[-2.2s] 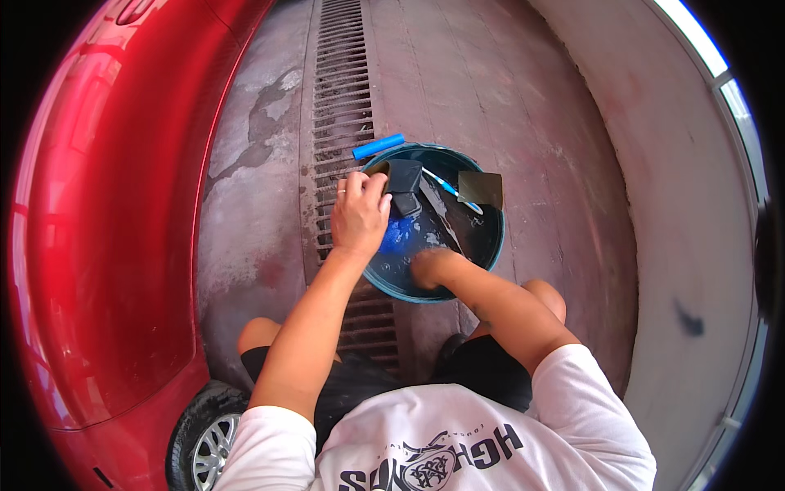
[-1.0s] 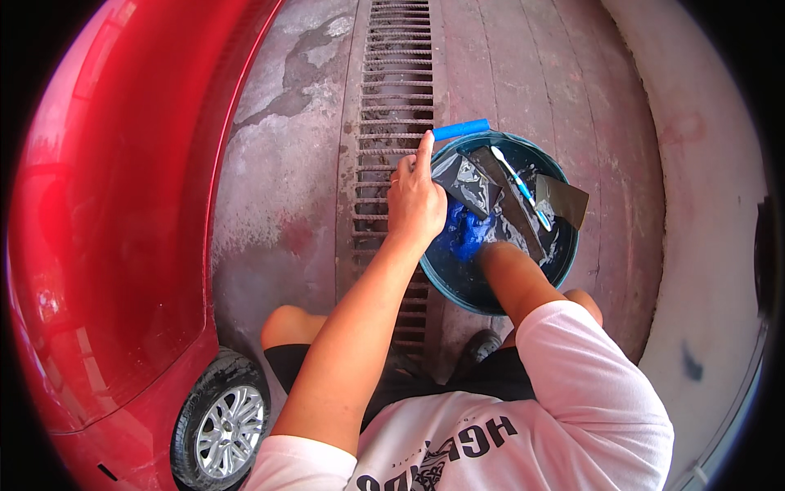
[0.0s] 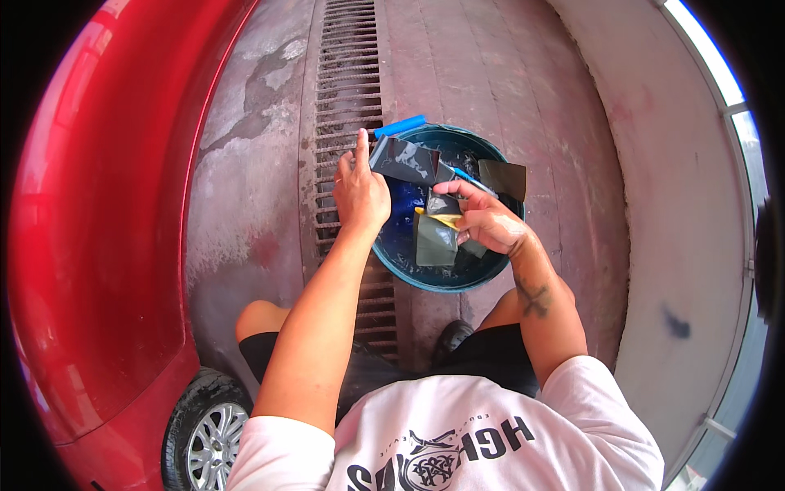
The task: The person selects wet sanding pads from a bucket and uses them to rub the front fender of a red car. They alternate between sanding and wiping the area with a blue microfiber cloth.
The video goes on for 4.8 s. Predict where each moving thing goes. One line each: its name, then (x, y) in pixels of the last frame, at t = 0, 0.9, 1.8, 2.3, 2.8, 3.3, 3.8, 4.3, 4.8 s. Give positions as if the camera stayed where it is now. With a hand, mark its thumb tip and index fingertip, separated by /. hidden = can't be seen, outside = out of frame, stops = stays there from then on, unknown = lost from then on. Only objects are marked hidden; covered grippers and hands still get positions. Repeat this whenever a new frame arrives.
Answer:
folded gray sandpaper with yellow 1500 backing: (435, 237) (439, 202) (386, 153) (405, 171) (398, 167) (382, 166) (416, 165) (430, 194) (358, 170)
gray-green sandpaper sheet: hidden hidden hidden hidden (421, 208) (440, 168) (438, 191) (443, 160) (443, 163)
left hand: (369, 173)/(360, 129) (427, 209)/(423, 190) (367, 184)/(371, 179) (376, 191)/(380, 184) (374, 191)/(377, 183) (367, 194)/(367, 189) (404, 193)/(389, 205) (398, 198)/(398, 191) (346, 185)/(335, 164)
right hand: (455, 223)/(434, 192) (470, 166)/(479, 135) (420, 207)/(421, 208) (429, 221)/(436, 215) (417, 233)/(407, 218) (452, 172)/(449, 169) (456, 169)/(443, 167) (437, 188)/(447, 164) (457, 168)/(451, 145)

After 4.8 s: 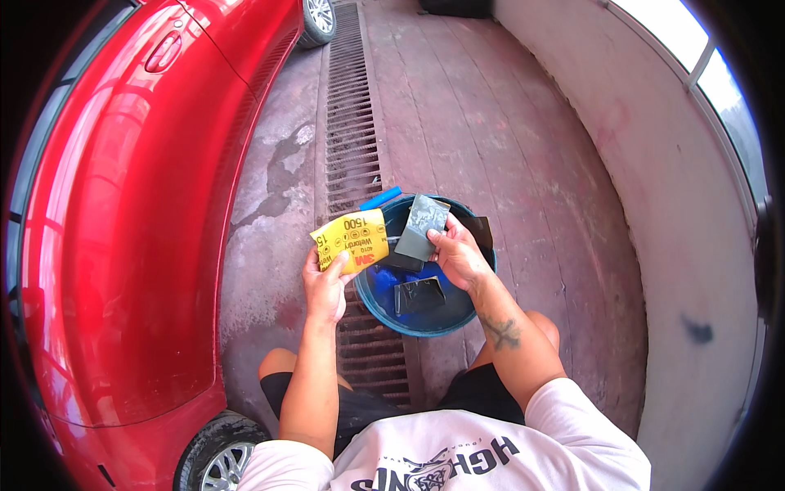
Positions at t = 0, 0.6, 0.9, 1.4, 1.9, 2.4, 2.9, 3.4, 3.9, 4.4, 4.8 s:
folded gray sandpaper with yellow 1500 backing: (351, 241) (346, 248) (349, 246) (351, 247) (389, 250) (395, 242) (334, 234) (356, 234) (359, 230) stops
gray-green sandpaper sheet: (423, 227) (458, 215) (452, 212) (442, 211) (426, 223) stops
blue microfiber cloth: (390, 282) (390, 282) (390, 282) (390, 282) (390, 282) (390, 282) (390, 282) (390, 282) (390, 282) (404, 276) (395, 266)
left hand: (342, 253)/(334, 237) (344, 257)/(329, 239) (346, 255)/(332, 238) (344, 260)/(330, 240) (381, 264)/(378, 250) (385, 258)/(369, 243) (342, 245)/(335, 253) (360, 242)/(356, 240) stops
right hand: (428, 230)/(423, 211) (458, 217)/(456, 199) (457, 219)/(452, 200) (446, 219)/(443, 195) (408, 233)/(396, 243) (403, 243)/(411, 240) (455, 273)/(456, 274) (449, 272)/(452, 265) (437, 304)/(443, 296) (415, 283)/(419, 299) (402, 270)/(399, 282)

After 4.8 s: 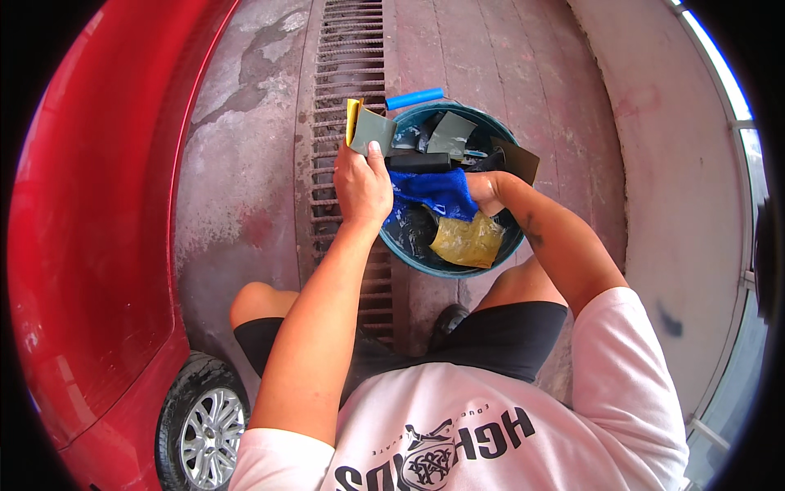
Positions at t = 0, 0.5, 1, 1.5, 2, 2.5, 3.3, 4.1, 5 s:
blue microfiber cloth: (435, 193) (456, 183) (447, 197) (441, 195) (436, 192) (436, 218) hidden (424, 205) (424, 206)
dark sandpaper with mustard-yellow backing: (467, 241) (465, 238) (451, 218) (453, 204) (455, 226) (454, 232) hidden (457, 217) (455, 225)
right hand: (418, 191)/(407, 204) (434, 176)/(410, 198) (431, 196)/(431, 181) (418, 195)/(413, 204) (410, 204)/(403, 214) (416, 223)/(412, 230) (406, 213)/(410, 212) (418, 217)/(409, 231) (443, 211)/(442, 207)

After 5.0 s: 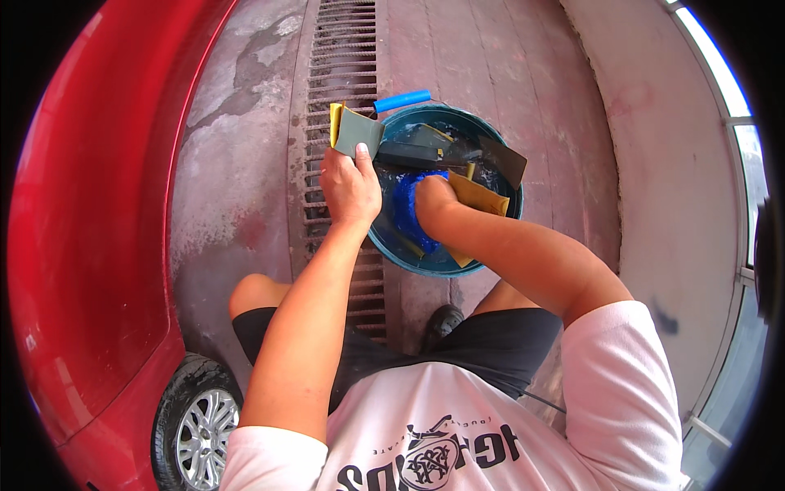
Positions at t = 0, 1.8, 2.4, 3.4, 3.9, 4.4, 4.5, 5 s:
gray-green sandpaper sheet: (429, 139) (421, 136) (449, 143) (408, 186) stops
right hand: (432, 212)/(432, 207) (420, 142)/(431, 139) (465, 150)/(457, 132) (475, 226)/(474, 219) (446, 199)/(449, 195) (417, 195)/(418, 195) (410, 183)/(405, 187) (409, 178)/(401, 179)

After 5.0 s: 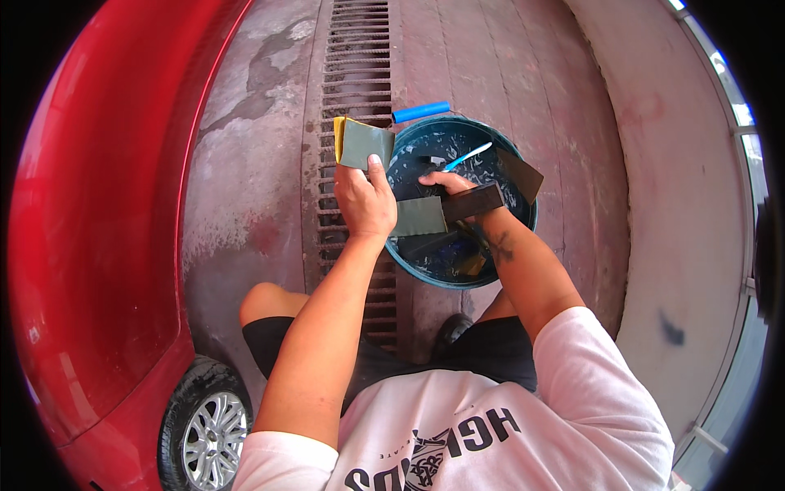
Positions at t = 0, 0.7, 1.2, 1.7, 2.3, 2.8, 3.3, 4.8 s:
blue microfiber cloth: (434, 216) (434, 216) (434, 216) (434, 216) (434, 216) (433, 216) (448, 220) (425, 239)
dark sandpaper with mustard-yellow backing: hidden hidden hidden hidden hidden hidden (413, 193) (401, 207)
long dark brown sanding strip: (472, 203) hidden hidden (489, 166) stops
right hand: (425, 188)/(416, 189) (446, 212)/(450, 211) (425, 210)/(428, 208) (431, 218)/(435, 216) (427, 222)/(430, 219) (406, 211)/(407, 206) (422, 246)/(415, 237) (395, 195)/(426, 151)

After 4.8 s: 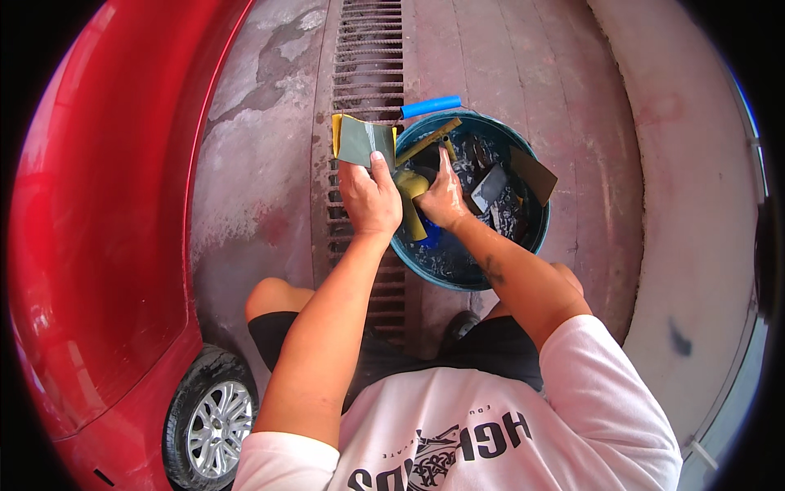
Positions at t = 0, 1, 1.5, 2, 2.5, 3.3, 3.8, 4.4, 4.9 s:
folded gray sandpaper with yellow 1500 backing: (364, 142) (361, 140) (364, 139) (368, 137) (370, 136) (369, 147) (335, 156) (389, 178) (399, 179)
dark sandpaper with mustard-yellow backing: (412, 203) (413, 211) (462, 204) (458, 222) (444, 203) hidden hidden hidden hidden
small gray sandpaper with yellow printed backing: hidden hidden hidden hidden (443, 164) (470, 167) (466, 179) (494, 173) (495, 171)
left hand: (378, 152)/(364, 142) (374, 150)/(363, 142) (376, 151)/(361, 139) (379, 150)/(368, 145) (371, 149)/(369, 152) (389, 160)/(385, 159) (376, 172)/(359, 143) (403, 200)/(381, 148) (409, 183)/(411, 173)
right hand: (407, 190)/(439, 145) (402, 205)/(400, 197) (456, 171)/(422, 179) (443, 200)/(437, 187) (462, 165)/(457, 166) (456, 176)/(459, 159) (471, 172)/(474, 173) (508, 162)/(505, 158) (512, 160)/(512, 143)

